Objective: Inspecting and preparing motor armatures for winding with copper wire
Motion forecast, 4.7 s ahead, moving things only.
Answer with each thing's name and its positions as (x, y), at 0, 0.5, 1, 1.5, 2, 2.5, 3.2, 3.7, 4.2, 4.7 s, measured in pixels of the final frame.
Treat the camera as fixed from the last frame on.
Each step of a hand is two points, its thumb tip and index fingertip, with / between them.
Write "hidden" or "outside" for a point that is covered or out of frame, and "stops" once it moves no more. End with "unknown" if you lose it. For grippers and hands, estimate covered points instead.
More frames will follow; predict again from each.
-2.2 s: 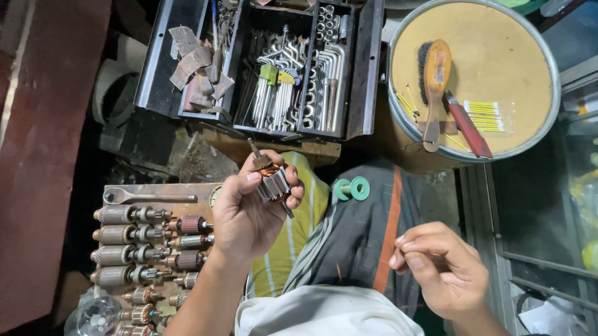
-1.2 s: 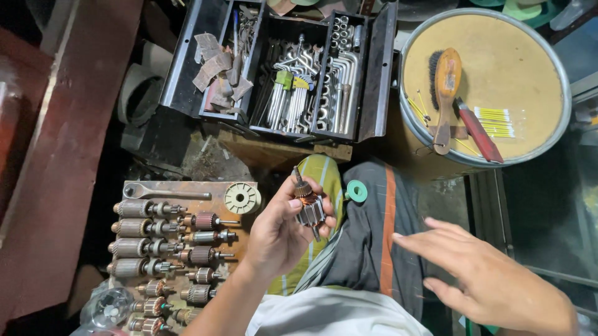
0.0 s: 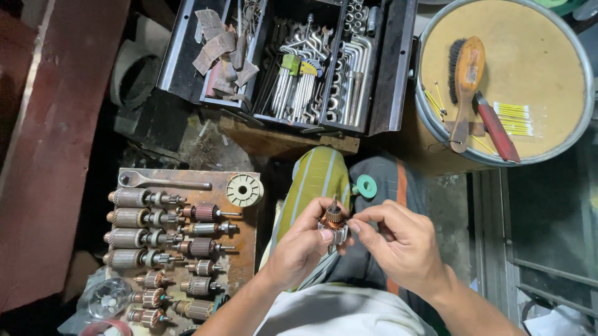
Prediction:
small motor armature with copper windings: (334, 227) (332, 224) (335, 224) (335, 225) (335, 224) (334, 221) (325, 208) stops
left hand: (326, 235)/(342, 208) (340, 242)/(342, 209) (343, 242)/(342, 207) (331, 240)/(340, 205) (325, 238)/(344, 206) (323, 235)/(340, 205) (311, 215)/(330, 189) (313, 214)/(333, 188) (325, 207)/(332, 193) (317, 205)/(328, 189)
right hand: (355, 228)/(358, 226) (353, 226)/(379, 231) (358, 221)/(386, 242) (358, 222)/(382, 237) (361, 224)/(383, 239) (360, 225)/(384, 240) (357, 236)/(352, 222) (353, 240)/(346, 230) (353, 237)/(346, 229) (353, 233)/(346, 223)

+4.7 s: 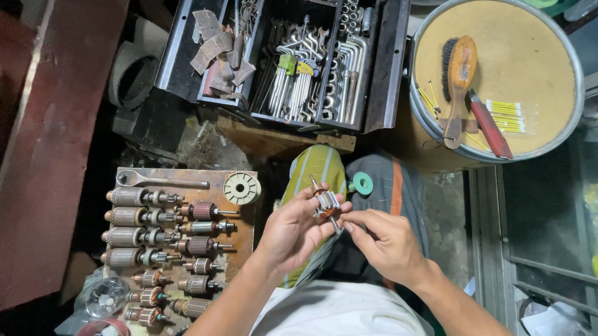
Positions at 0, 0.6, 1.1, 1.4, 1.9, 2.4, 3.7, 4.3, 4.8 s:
small motor armature with copper windings: (326, 203) (331, 213) (334, 217) (333, 217) (335, 217) (337, 219) (337, 223) (333, 217) (329, 206)
left hand: (314, 202)/(325, 187) (328, 206)/(330, 197) (332, 211)/(335, 202) (332, 212)/(335, 203) (337, 226)/(334, 195) (340, 237)/(339, 198) (325, 240)/(339, 206) (324, 227)/(337, 195) (318, 224)/(331, 187)
right hand: (351, 229)/(344, 220) (352, 215)/(354, 211) (354, 209)/(356, 209) (354, 209)/(355, 209) (353, 211)/(354, 207) (355, 212)/(360, 208) (360, 219)/(362, 215) (360, 223)/(354, 210) (359, 227)/(352, 213)

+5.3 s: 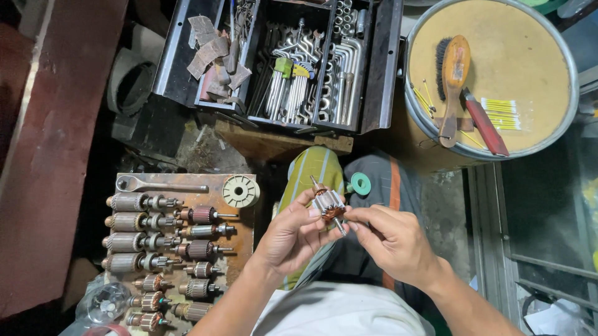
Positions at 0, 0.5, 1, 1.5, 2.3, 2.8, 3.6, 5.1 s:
small motor armature with copper windings: (328, 203) (328, 213) (328, 218) (330, 223) (335, 223) (335, 223) (328, 218) (323, 212)
left hand: (317, 215)/(326, 188) (324, 216)/(327, 200) (328, 222)/(328, 201) (333, 235)/(330, 205) (329, 241)/(333, 202) (328, 239)/(336, 207) (319, 229)/(329, 196) (321, 216)/(320, 199)
right hand: (358, 229)/(350, 218) (355, 224)/(347, 219) (350, 213)/(349, 211) (350, 213)/(350, 211) (353, 211)/(362, 216) (356, 213)/(363, 218) (355, 220)/(349, 212) (351, 225)/(343, 217)

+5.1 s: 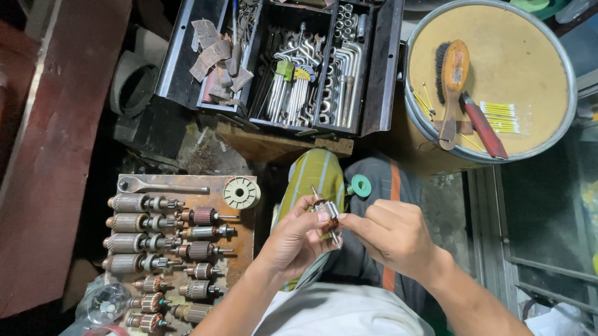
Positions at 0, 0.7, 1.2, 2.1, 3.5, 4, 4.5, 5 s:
small motor armature with copper windings: (325, 213) (328, 221) (332, 225) (336, 225) (324, 208) (324, 208) (329, 221) (331, 229)
left hand: (323, 217)/(322, 200) (331, 229)/(328, 207) (331, 243)/(327, 204) (329, 241)/(335, 206) (313, 225)/(324, 188) (315, 220)/(318, 192) (328, 227)/(326, 205) (334, 234)/(333, 211)
right hand: (354, 225)/(345, 217) (349, 214)/(350, 210) (349, 214)/(355, 213) (355, 213)/(363, 218) (353, 226)/(349, 214) (355, 229)/(348, 223) (356, 248)/(349, 240) (353, 233)/(356, 230)

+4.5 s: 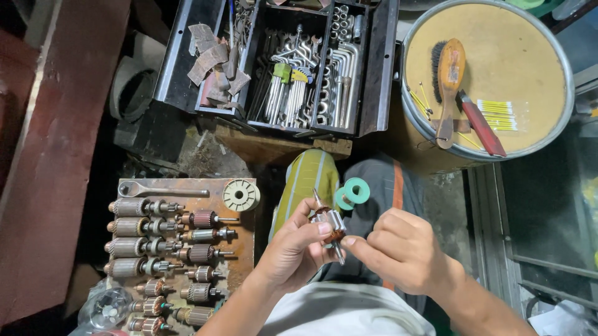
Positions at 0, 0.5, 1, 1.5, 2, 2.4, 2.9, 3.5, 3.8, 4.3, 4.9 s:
small motor armature with copper windings: (328, 223) (330, 231) (331, 232) (333, 233) (336, 232) (341, 232) (343, 233) (340, 233) (334, 225) (330, 213) (328, 202)
left hand: (326, 229)/(324, 207) (332, 236)/(331, 213) (333, 237)/(330, 214) (335, 241)/(335, 215) (337, 254)/(335, 212) (334, 251)/(340, 213) (332, 251)/(344, 217) (330, 252)/(341, 215) (324, 236)/(334, 202) (319, 229)/(330, 193) (319, 218)/(320, 180)
right hand: (354, 250)/(347, 242) (351, 235)/(354, 232) (353, 231)/(358, 227) (353, 225)/(358, 223) (355, 224)/(360, 223) (359, 224)/(366, 224) (365, 225)/(371, 227) (364, 228)/(370, 229) (362, 232)/(357, 222) stops

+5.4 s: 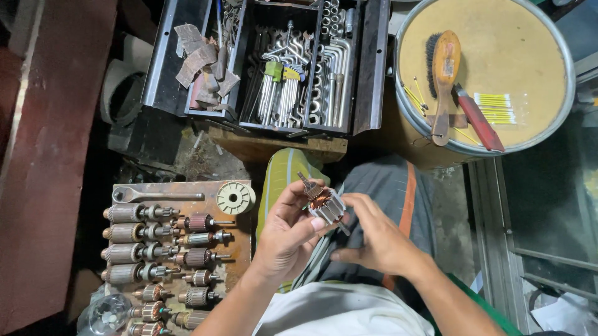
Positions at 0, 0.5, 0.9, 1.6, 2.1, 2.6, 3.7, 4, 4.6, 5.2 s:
small motor armature with copper windings: (324, 204) (312, 192) (274, 171) (260, 164) (242, 165) (245, 167) (234, 167) (249, 171) (264, 178) (272, 180)
green plastic wire spool: (342, 222) (330, 230) (349, 246) (354, 222) (380, 192) (393, 168) (347, 221) (341, 230) (342, 218) (344, 231)
left hand: (319, 226)/(314, 183) (305, 212)/(301, 171) (268, 184)/(264, 152) (255, 178)/(250, 151) (236, 178)/(235, 150) (236, 179)/(238, 147) (221, 185)/(230, 141) (237, 187)/(247, 151) (252, 190)/(259, 159) (259, 192)/(267, 159)
right hand: (338, 258)/(338, 198) (332, 233)/(332, 212) (352, 247)/(342, 220) (365, 236)/(359, 199) (409, 184)/(381, 174) (409, 175)/(405, 164) (360, 223)/(357, 223) (356, 224)/(352, 230) (353, 224)/(349, 230) (370, 226)/(362, 232)

